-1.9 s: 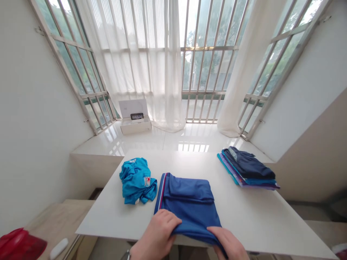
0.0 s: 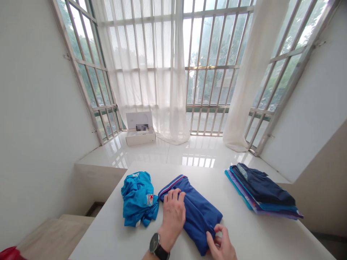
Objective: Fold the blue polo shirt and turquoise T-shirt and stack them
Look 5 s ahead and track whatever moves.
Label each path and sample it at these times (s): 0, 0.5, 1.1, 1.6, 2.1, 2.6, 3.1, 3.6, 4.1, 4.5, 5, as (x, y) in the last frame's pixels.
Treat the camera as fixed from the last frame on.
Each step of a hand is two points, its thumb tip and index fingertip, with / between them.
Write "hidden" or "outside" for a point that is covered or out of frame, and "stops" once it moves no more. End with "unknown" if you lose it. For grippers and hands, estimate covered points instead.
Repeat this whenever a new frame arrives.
blue polo shirt: (192, 212) (195, 218) (202, 231) (201, 205) (200, 199) (200, 201) (201, 203) stops
left hand: (180, 204)/(184, 194) (194, 231)/(196, 211) (178, 233)/(179, 218) (181, 202)/(186, 192) (181, 194)/(179, 181) (182, 194)/(177, 194) (183, 193)/(180, 192) (183, 193)/(182, 198) (181, 198)/(177, 203) stops
right hand: (209, 229)/(212, 233) (209, 228)/(207, 226) (199, 233)/(193, 229) (201, 204)/(201, 196) (204, 192)/(207, 191) (206, 200)/(212, 200) (206, 197)/(206, 198) (207, 194)/(213, 206) (209, 202)/(211, 207) (211, 199)/(219, 211) (214, 204)/(224, 211)

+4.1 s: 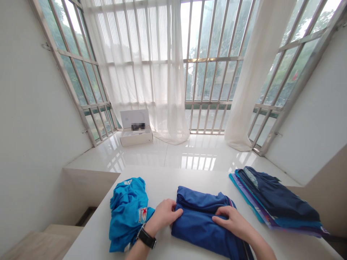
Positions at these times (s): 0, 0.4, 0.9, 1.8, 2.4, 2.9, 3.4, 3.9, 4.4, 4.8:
blue polo shirt: (204, 219) (204, 219) (204, 220) (205, 221) (205, 220) (208, 222) (206, 220) (206, 224) stops
left hand: (180, 210)/(176, 217) (181, 211)/(176, 217) (180, 210)/(174, 217) (181, 220)/(171, 227) (181, 225)/(172, 227) (185, 214)/(182, 193) (184, 209)/(185, 197) (184, 208)/(184, 196) (183, 201)/(182, 196) (183, 198)/(183, 198)
right hand: (213, 216)/(216, 222) (216, 212)/(225, 226) (220, 217)/(231, 226) (220, 218)/(231, 226) (220, 218)/(231, 226) (220, 218)/(228, 225) (220, 216)/(220, 205) (223, 211)/(223, 210) (223, 210)/(222, 211) (221, 214)/(223, 216)

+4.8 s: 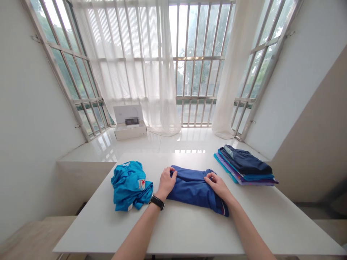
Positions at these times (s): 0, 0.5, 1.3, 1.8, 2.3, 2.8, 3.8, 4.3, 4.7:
left hand: (175, 171)/(175, 171) (174, 172)/(174, 174) (174, 177)/(179, 177) (195, 182)/(191, 171) (192, 180)/(189, 172) (187, 180)/(181, 169) (186, 181)/(180, 170) unknown
right hand: (205, 178)/(207, 180) (207, 180)/(211, 182) (205, 179)/(209, 186) (206, 179)/(210, 187) (193, 180)/(199, 172) stops

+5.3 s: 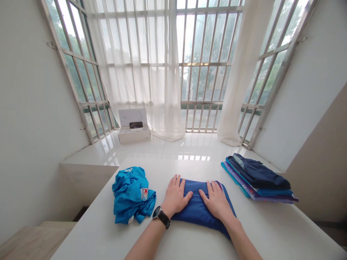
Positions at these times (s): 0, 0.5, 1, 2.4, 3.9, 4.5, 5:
blue polo shirt: (197, 204) (197, 204) (197, 204) (197, 204) (197, 204) (197, 233) outside

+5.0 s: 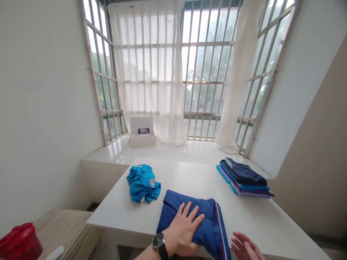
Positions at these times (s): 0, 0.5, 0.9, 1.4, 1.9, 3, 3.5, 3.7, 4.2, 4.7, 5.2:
blue polo shirt: (192, 222) (186, 208) (178, 199) (189, 198) (200, 198) (245, 150) (249, 174) stops
turquoise T-shirt: (143, 183) (143, 183) (143, 183) (143, 183) (143, 183) (143, 183) (143, 183) (143, 183) (171, 191) (185, 199) (188, 194)
left hand: (204, 248)/(206, 215) (194, 203)/(200, 199) (170, 184)/(186, 191) (174, 179)/(193, 181) (185, 183)/(193, 182) (180, 211)/(181, 201) (179, 214)/(181, 205) (166, 195)/(168, 190) (174, 204)/(176, 200) (184, 187)/(184, 179) (182, 180)/(182, 178)

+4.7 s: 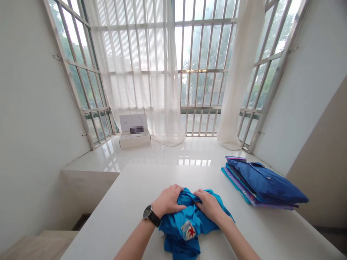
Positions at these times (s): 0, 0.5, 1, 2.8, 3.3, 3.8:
turquoise T-shirt: (189, 220) (192, 211) (190, 205) (185, 205) (182, 197) (187, 200)
left hand: (187, 207)/(186, 195) (184, 193)/(183, 190) (177, 180)/(180, 182) (173, 197)/(169, 175) (167, 179)/(167, 184) (179, 188)/(181, 191)
right hand: (198, 202)/(192, 197) (200, 191)/(197, 188) (199, 192)/(197, 192) (209, 186)/(211, 181) (203, 191)/(201, 191) (197, 199)/(195, 183)

